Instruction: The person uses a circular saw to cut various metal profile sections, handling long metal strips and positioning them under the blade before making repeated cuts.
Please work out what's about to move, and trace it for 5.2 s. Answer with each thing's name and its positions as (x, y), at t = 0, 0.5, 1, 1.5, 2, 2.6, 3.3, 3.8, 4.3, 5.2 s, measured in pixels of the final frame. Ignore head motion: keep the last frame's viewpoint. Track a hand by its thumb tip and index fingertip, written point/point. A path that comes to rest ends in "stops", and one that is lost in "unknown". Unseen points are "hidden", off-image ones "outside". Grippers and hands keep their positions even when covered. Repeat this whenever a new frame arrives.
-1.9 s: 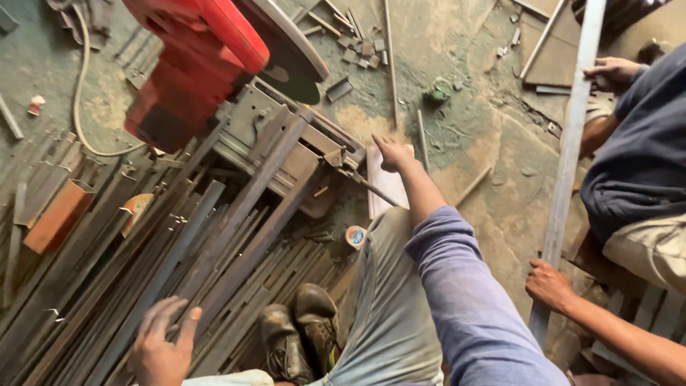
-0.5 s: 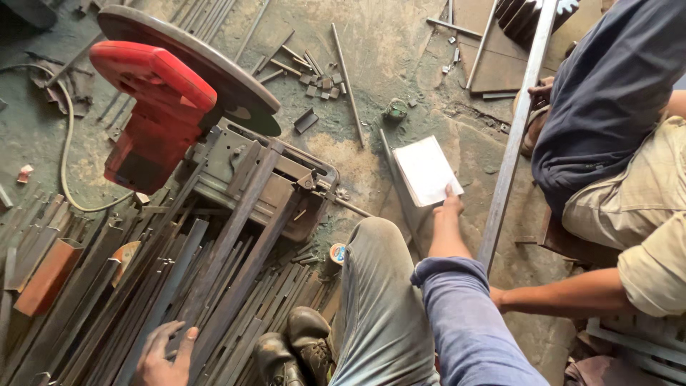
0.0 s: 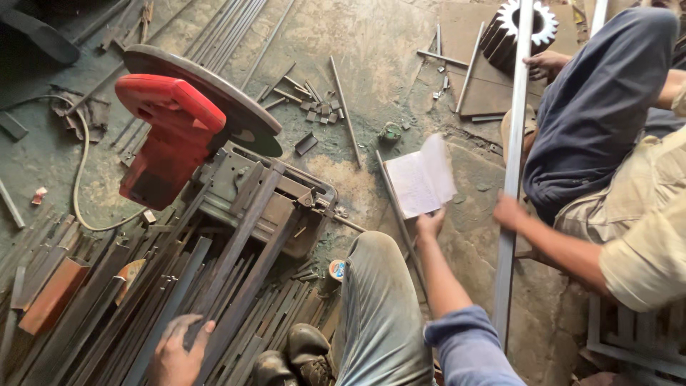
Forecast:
white paper notebook: (420, 180) (425, 187) (418, 183) (401, 180) stops
dark steel square tube: (227, 263) (233, 258) (225, 257) (221, 256) (210, 266) (222, 267) (258, 254) (320, 207) (415, 174) (380, 223)
left hand: (209, 323)/(197, 317) (236, 267)/(223, 259) (229, 292)/(208, 275) (224, 283)/(200, 265) (218, 281)/(202, 265) (220, 279)/(212, 270) (257, 272)/(245, 245) (310, 213)/(287, 165) (310, 244)/(294, 197) (177, 290)/(160, 273)
right hand: (421, 208)/(446, 195) (385, 235)/(390, 211) (421, 205)/(432, 196) (393, 240)/(401, 227) (381, 239)/(390, 220) (390, 244)/(400, 225) (343, 266)/(346, 245) (327, 183)/(308, 153) (424, 127)/(416, 129) (395, 224)/(395, 204)

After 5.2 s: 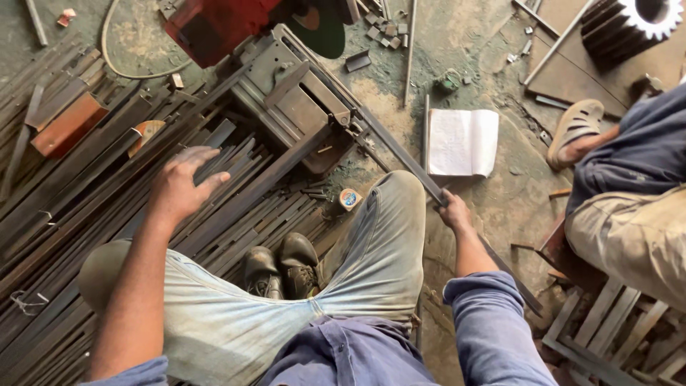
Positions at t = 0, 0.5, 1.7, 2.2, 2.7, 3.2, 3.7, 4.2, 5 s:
red circular chop saw: (241, 19) (241, 19) (265, 16) (287, 22) (307, 27) (326, 32) (324, 36) stops
dark steel square tube: (439, 196) (409, 164) stops
dark steel square tube: (230, 211) (230, 211) (254, 191) (244, 194) (225, 177) (221, 172) stops
left hand: (225, 175)/(212, 151) (252, 184)/(243, 163) (253, 191)/(244, 173) (244, 208)/(234, 183) (226, 187)/(214, 173) (232, 181)/(215, 167) stops
right hand: (432, 203)/(440, 185) (437, 176)/(458, 154) outside unknown

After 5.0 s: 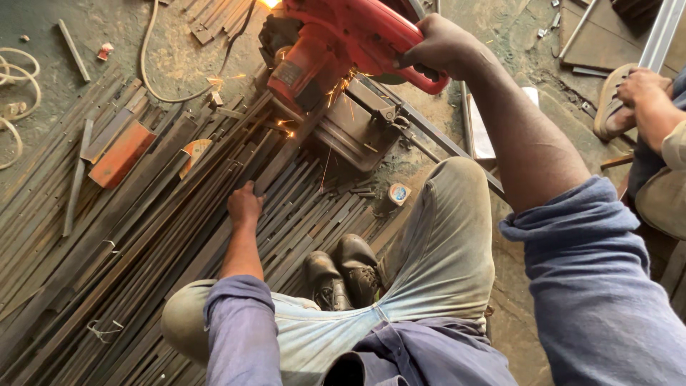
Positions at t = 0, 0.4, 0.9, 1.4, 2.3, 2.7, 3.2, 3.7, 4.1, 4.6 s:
red circular chop saw: (345, 43) (344, 44) (347, 45) (349, 42) (340, 36) (349, 37) (353, 37) (348, 38) (353, 40) (359, 43)
right hand: (399, 67)/(408, 60) (398, 65)/(406, 56) (397, 65)/(408, 55) (397, 69)/(410, 56) (403, 70)/(410, 57) (405, 70)/(412, 59) (400, 75)/(412, 63) (398, 77)/(407, 66) (402, 81)/(409, 70) (400, 87)/(409, 78)

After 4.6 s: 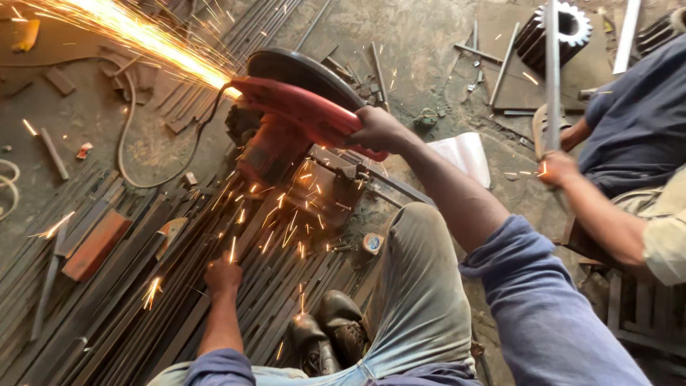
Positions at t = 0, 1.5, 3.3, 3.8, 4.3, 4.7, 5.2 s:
red circular chop saw: (298, 116) (305, 92) hidden hidden hidden (310, 116) (304, 120)
dark steel square tube: (230, 257) (177, 207) (245, 271) (279, 254) (253, 272) (245, 267) (247, 267)
left hand: (234, 261)/(228, 257) (130, 272)/(76, 273) (253, 285)/(225, 276) (267, 267)/(259, 258) (257, 273)/(244, 275) (257, 275)/(233, 269) (260, 270)/(236, 269)
right hand: (345, 143)/(353, 133) (174, 238)/(181, 187) unknown

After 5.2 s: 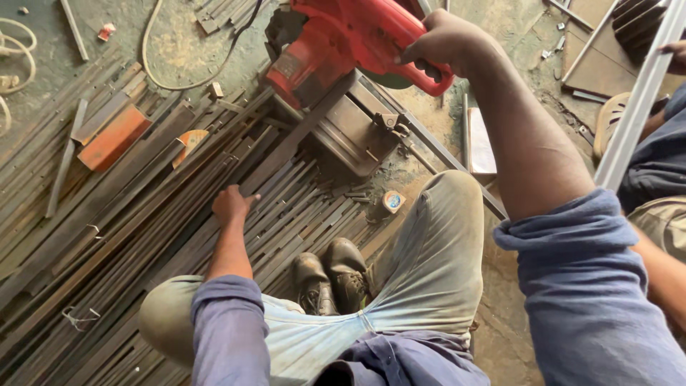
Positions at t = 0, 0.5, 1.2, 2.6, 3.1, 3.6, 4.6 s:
right hand: (401, 60)/(408, 53) (402, 65)/(410, 60) (404, 69)/(411, 63) (399, 68)/(415, 63) (400, 72)/(410, 63) stops

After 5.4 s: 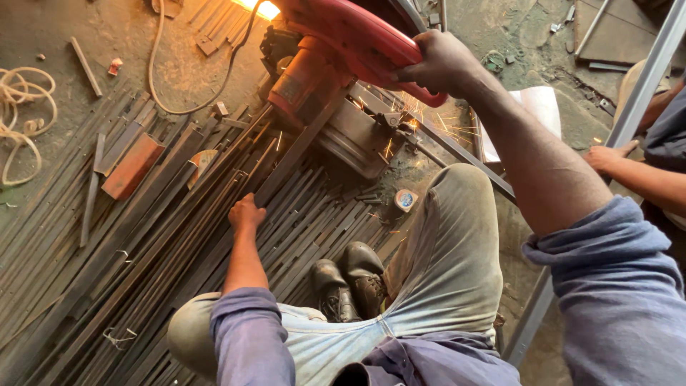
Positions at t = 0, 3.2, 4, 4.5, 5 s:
red circular chop saw: (338, 54) (341, 57) (374, 66) hidden hidden
dark steel square tube: (466, 159) (486, 187) (485, 172) (482, 167) (472, 189)
left hand: (262, 210)/(253, 201) (397, 2)/(382, 22) (433, 28)/(419, 44) unknown
right hand: (396, 80)/(408, 67) (488, 195)/(496, 176) (468, 172)/(478, 166) (479, 171)/(489, 161) (472, 185)/(483, 188)

